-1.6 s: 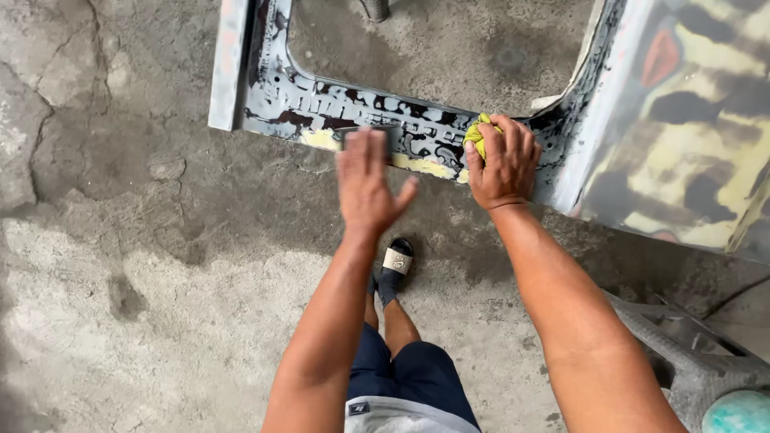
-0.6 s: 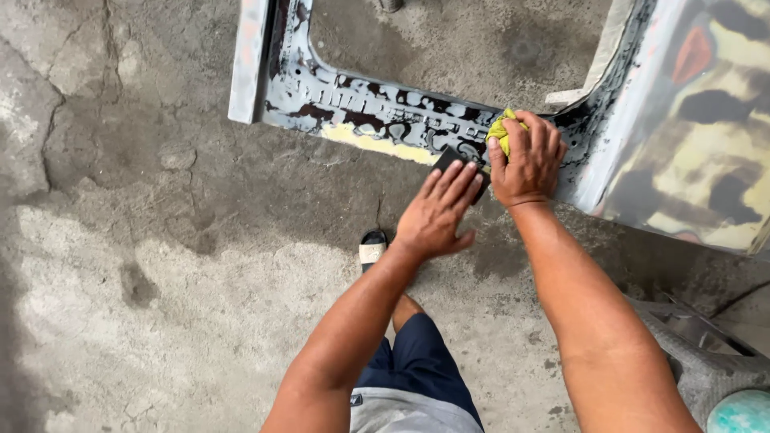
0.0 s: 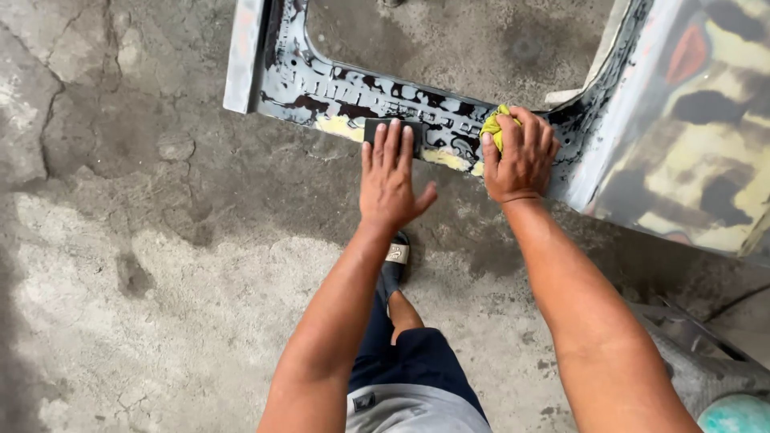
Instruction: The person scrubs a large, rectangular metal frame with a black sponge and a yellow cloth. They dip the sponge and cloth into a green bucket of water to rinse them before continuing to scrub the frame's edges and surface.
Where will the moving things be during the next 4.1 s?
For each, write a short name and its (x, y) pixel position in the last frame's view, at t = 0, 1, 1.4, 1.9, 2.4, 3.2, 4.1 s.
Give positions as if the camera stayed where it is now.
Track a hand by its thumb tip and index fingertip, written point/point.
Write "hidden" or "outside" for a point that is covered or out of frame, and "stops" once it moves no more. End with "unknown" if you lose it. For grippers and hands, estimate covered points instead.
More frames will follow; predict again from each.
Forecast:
black sanding sponge: (392, 137) (427, 156) (430, 151) (461, 159) (435, 154) (441, 161) (296, 129)
yellow cloth: (498, 127) (495, 128) (500, 128) (500, 124) (545, 139) (548, 136) (360, 136)
left hand: (432, 184)/(404, 126) (460, 215)/(443, 149) (461, 204)/(443, 145) (480, 218)/(483, 156) (454, 204)/(453, 150) (451, 217)/(452, 154) (341, 174)/(305, 118)
right hand: (486, 136)/(499, 116) (483, 137)/(497, 117) (487, 137)/(499, 116) (489, 131)/(500, 112) (537, 140)/(552, 131) (537, 140)/(552, 125) (354, 143)/(357, 131)

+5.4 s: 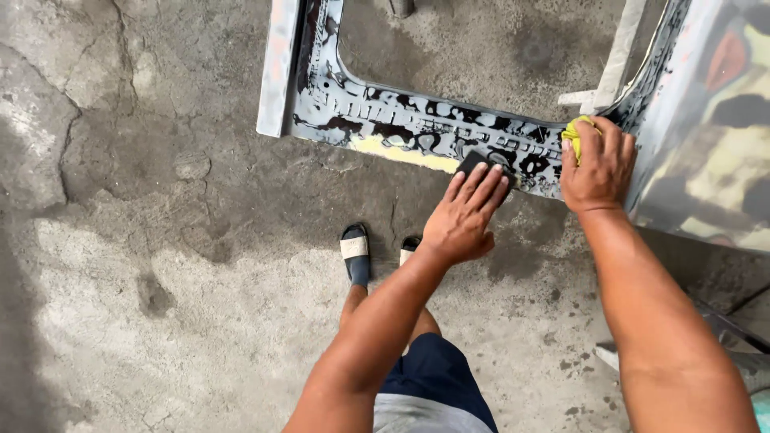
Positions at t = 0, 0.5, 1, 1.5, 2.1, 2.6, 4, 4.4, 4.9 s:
black sanding sponge: (485, 174) (520, 182) (481, 169) (470, 168) (550, 189) (527, 183) (691, 110) (369, 102) (335, 141)
yellow cloth: (577, 137) (580, 134) (583, 141) (598, 144) (603, 148) (573, 150) (217, 370) (550, 165) (496, 132)
left hand: (461, 216)/(489, 175) (508, 218)/(538, 182) (474, 217)/(495, 172) (494, 208)/(483, 159) (531, 219)/(541, 174) (526, 232)/(539, 179) (651, 101)/(694, 75) (365, 118)/(384, 88) (342, 169)/(357, 138)
right hand: (568, 141)/(579, 124) (567, 136)/(581, 118) (574, 139)/(589, 121) (590, 166)/(591, 143) (591, 159)/(603, 136) (559, 163)/(568, 140) (362, 251)/(367, 238) (536, 162)/(558, 154) (480, 142)/(489, 122)

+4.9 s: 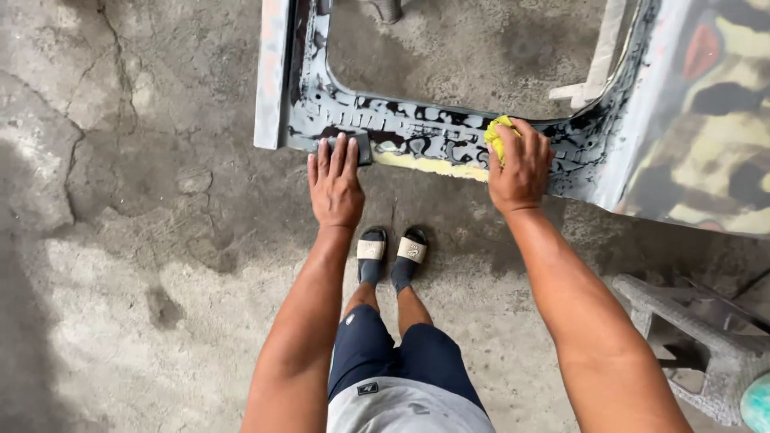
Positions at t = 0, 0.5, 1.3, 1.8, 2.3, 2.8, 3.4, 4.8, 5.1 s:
black sanding sponge: (344, 149) (363, 151) (370, 152) (443, 177) (426, 165) (364, 148) (438, 174) (425, 156) (392, 148)
left hand: (352, 176)/(365, 146) (402, 176)/(363, 141) (421, 187)/(378, 136) (453, 218)/(437, 159) (433, 212)/(431, 158) (408, 191)/(384, 139) (439, 218)/(433, 160) (454, 206)/(430, 149) (439, 185)/(404, 135)
right hand: (486, 148)/(494, 129) (486, 137)/(494, 124) (485, 140)/(496, 121) (485, 137)/(496, 120) (484, 138)/(497, 120) (486, 140)/(496, 121) (488, 140)/(499, 121) (483, 163)/(489, 130) (488, 163)/(493, 132)

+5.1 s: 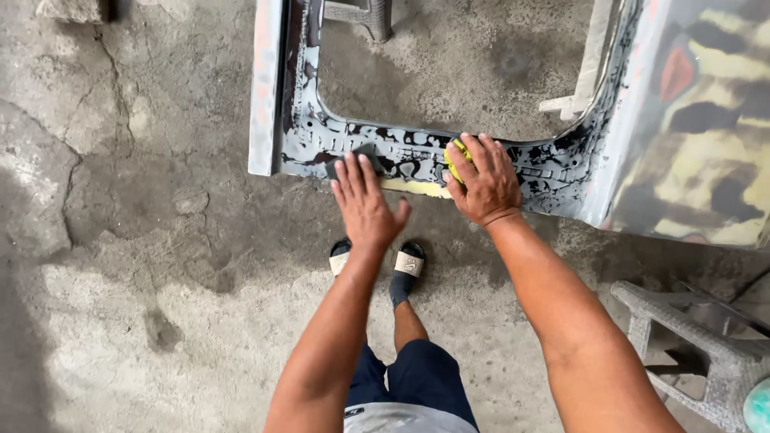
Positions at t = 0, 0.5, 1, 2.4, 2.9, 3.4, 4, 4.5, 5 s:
black sanding sponge: (354, 165) (432, 191) (416, 186) (420, 168) (493, 183) (473, 178) (476, 175) (506, 198) (451, 175)
yellow cloth: (458, 160) (468, 164) (474, 158) (487, 161) (530, 159) (535, 161) stops
left hand: (403, 199)/(364, 152) (437, 232)/(427, 177) (415, 225)/(421, 181) (451, 210)/(441, 165) (487, 229)/(496, 184) (475, 214)/(487, 174) (488, 221)/(493, 176) (486, 228)/(513, 197) (450, 208)/(456, 171)
right hand: (449, 175)/(449, 145) (466, 176)/(463, 148) (466, 175)/(468, 148) (485, 175)/(485, 149) (526, 173)/(529, 148) (528, 174)/(534, 146) stops

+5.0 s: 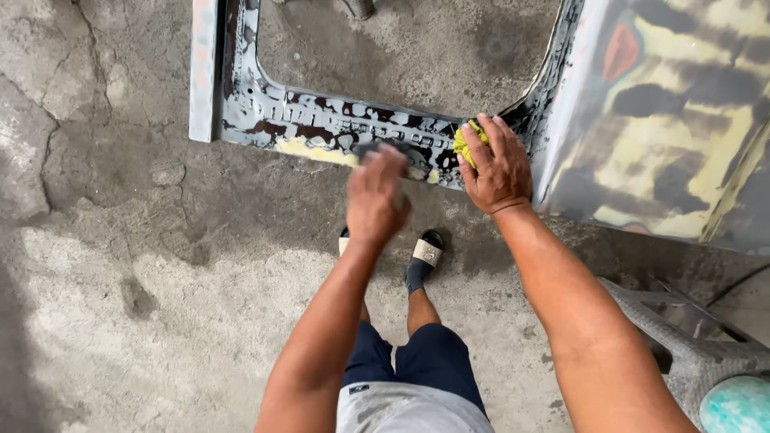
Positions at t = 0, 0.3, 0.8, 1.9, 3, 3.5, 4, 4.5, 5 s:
black sanding sponge: (385, 155) (430, 176) (336, 140) (283, 108) (380, 108) (285, 107) (352, 117) (370, 117) (295, 137)
yellow cloth: (469, 142) (471, 140) (467, 132) (425, 117) (427, 113) (424, 120) (423, 123) (423, 120) (427, 117)
left hand: (385, 189)/(390, 150) (421, 214)/(449, 184) (366, 178)/(348, 134) (301, 128)/(284, 99) (379, 139)/(390, 112) (320, 130)/(325, 107) (345, 140)/(351, 108) (366, 150)/(385, 120) (309, 156)/(302, 128)
right hand: (463, 155)/(468, 123) (464, 153)/(469, 122) (462, 141)/(464, 115) (419, 130)/(422, 100) stops

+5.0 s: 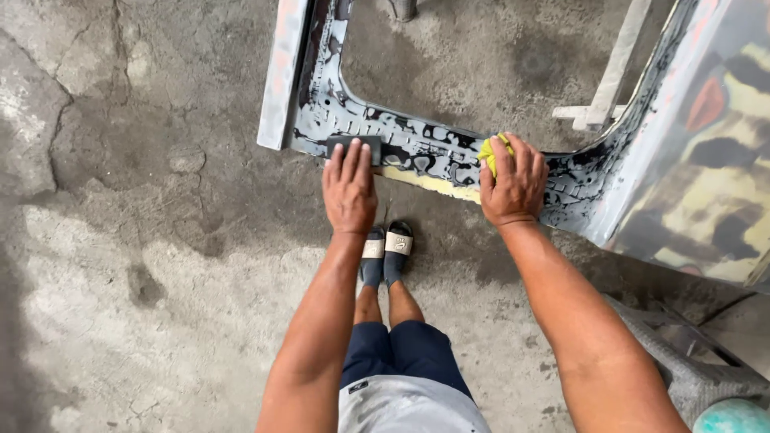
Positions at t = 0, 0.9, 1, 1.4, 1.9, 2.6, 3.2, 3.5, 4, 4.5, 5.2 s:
black sanding sponge: (354, 150) (435, 190) (442, 184) (411, 178) (330, 152) (247, 142) (247, 137) (242, 132) (265, 113) (287, 38) outside
yellow cloth: (494, 154) (490, 164) (496, 159) (494, 158) (498, 154) (284, 119) outside (293, 114) (303, 70) (314, 69) (315, 69)
left hand: (363, 171)/(363, 143) (456, 226)/(437, 184) (452, 232)/(443, 185) (428, 227)/(418, 178) (345, 183)/(352, 150) (236, 136)/(238, 127) (233, 132)/(240, 120) (226, 128)/(233, 117) (252, 117)/(251, 98) (286, 74)/(293, 41) (296, 32)/outside
right hand: (485, 168)/(494, 142) (484, 171)/(493, 145) (483, 171)/(492, 146) (483, 169)/(494, 144) (490, 158)/(504, 138) (261, 134)/(262, 105) outside (269, 137)/(247, 115) (298, 90)/(294, 62) (307, 87)/(301, 61) (306, 87)/(303, 63)

